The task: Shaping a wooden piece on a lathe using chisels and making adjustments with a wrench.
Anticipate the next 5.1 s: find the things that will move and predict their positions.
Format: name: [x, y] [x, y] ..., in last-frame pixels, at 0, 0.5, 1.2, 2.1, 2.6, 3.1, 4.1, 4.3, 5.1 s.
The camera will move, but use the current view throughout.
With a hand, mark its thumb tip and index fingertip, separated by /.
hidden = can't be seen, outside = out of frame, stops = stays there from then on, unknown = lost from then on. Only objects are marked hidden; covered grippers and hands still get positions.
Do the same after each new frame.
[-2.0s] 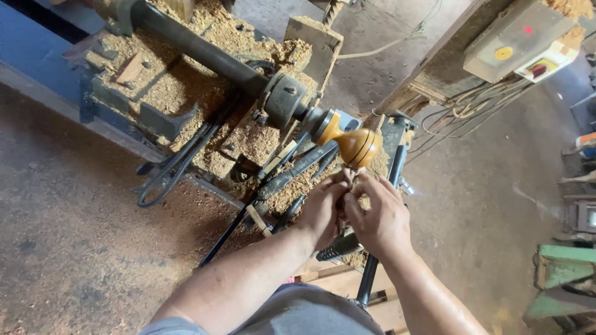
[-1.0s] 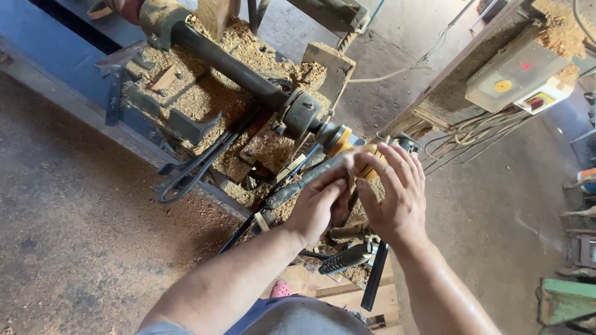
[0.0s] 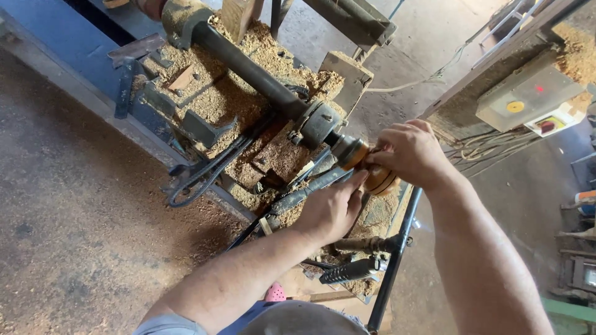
turned wooden knob: [375, 175] [375, 175] [375, 175] [375, 175] [375, 175] [375, 175] [368, 163] [370, 166] [380, 182]
brown sanding strip: [367, 171] [369, 163] [366, 162] [386, 177] [409, 180] [397, 297] [362, 272] stops
left hand: [359, 196]/[366, 177] [351, 194]/[364, 174] [350, 189]/[367, 165] [366, 197]/[385, 172] [375, 214]/[404, 194] [389, 297]/[390, 278] [342, 263]/[343, 241] [339, 237]/[342, 222] [376, 171]/[372, 160]
right hand: [369, 157]/[380, 155] [365, 157]/[379, 152] [367, 155]/[380, 147] [391, 169]/[401, 160] [409, 184]/[425, 179] [441, 317]/[435, 320] [371, 172]/[374, 168] [369, 176]/[369, 165] [403, 165]/[391, 156]

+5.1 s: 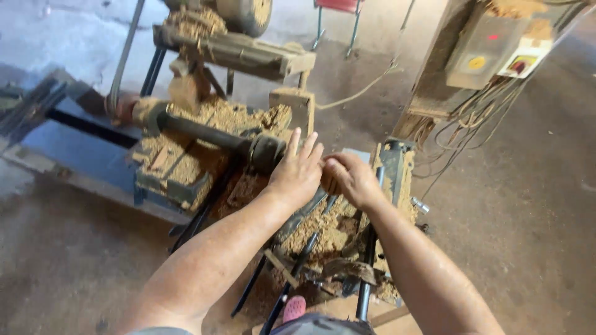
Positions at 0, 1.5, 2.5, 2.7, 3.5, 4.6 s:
left hand: [316, 172]/[315, 164] [301, 180]/[309, 173] [307, 186]/[311, 171] [319, 210]/[322, 190] outside outside
right hand: [328, 159]/[325, 155] [322, 171]/[322, 165] [324, 168]/[322, 167] [322, 166]/[320, 164] [318, 177]/[320, 173] outside/[361, 328]

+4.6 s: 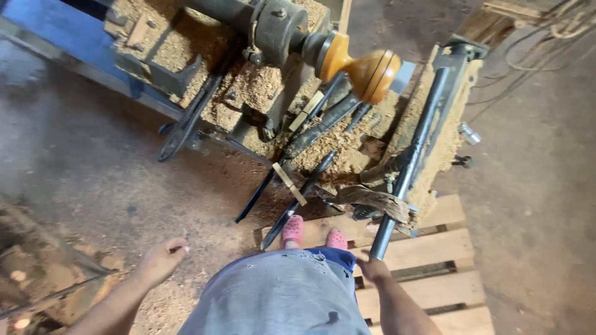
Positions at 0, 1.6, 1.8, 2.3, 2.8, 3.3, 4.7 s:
turned wooden knob: [367, 73] [367, 73] [367, 73] [352, 63] [373, 62] [373, 65] [376, 67]
left hand: [186, 250]/[187, 247] [143, 201]/[136, 190] [152, 162]/[140, 149] [186, 151]/[169, 139] [177, 154]/[164, 145] [172, 160]/[169, 155] [158, 151]/[168, 165]

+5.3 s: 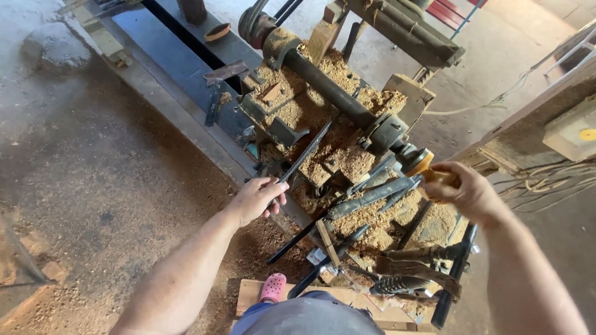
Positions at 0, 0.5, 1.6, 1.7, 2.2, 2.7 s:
left hand: [285, 185]/[282, 201] [285, 185]/[282, 201] [282, 192]/[285, 192] [280, 192]/[284, 193] [275, 191]/[271, 207] [271, 250]/[270, 243]
right hand: [429, 189]/[431, 169] [414, 184]/[434, 186] [416, 190]/[426, 194] [412, 190]/[425, 192] [418, 190]/[418, 181] [423, 182]/[437, 172]

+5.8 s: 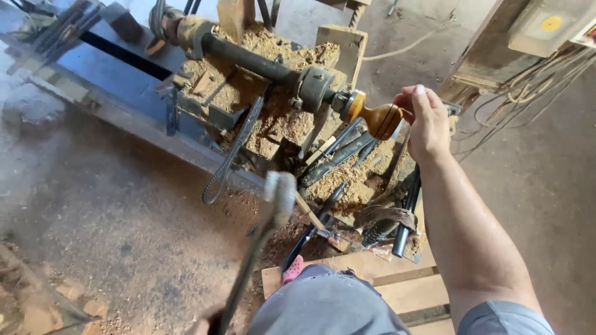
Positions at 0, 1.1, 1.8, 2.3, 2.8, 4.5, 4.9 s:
turned wooden knob: [377, 118] [370, 118] [374, 115] [377, 114] [378, 113] [362, 115] [362, 115]
long steel wrench: [253, 256] [281, 174] [292, 181] [314, 138] [324, 140] [296, 151] [279, 158]
left hand: [230, 325]/[225, 296] [237, 317]/[255, 277] [269, 239]/[286, 228] [292, 151]/[310, 142] [266, 153]/[315, 162] [237, 235]/[250, 202] [238, 211]/[276, 205]
right hand: [420, 88]/[404, 92] [385, 97]/[377, 103] [387, 96]/[379, 106] [387, 96]/[379, 105] [390, 94]/[385, 98] [225, 241]/[240, 245] [218, 283]/[215, 248]

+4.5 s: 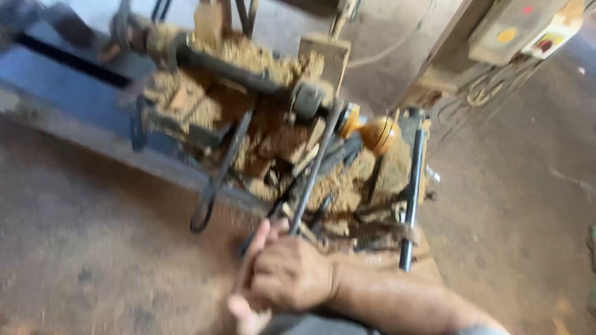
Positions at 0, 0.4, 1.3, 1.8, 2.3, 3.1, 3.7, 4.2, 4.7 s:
long steel wrench: [312, 177] [295, 188] [214, 240] [190, 255] [210, 181] [213, 174] stops
left hand: [251, 272]/[258, 230] [246, 242]/[284, 230] unknown
right hand: [247, 288]/[260, 287] outside/[238, 298] [385, 124]/[385, 108] [391, 115]/[375, 120] [384, 123]/[390, 105] [386, 131]/[388, 109] [387, 113]/[378, 111] [385, 129]/[393, 101] [382, 134]/[392, 102]

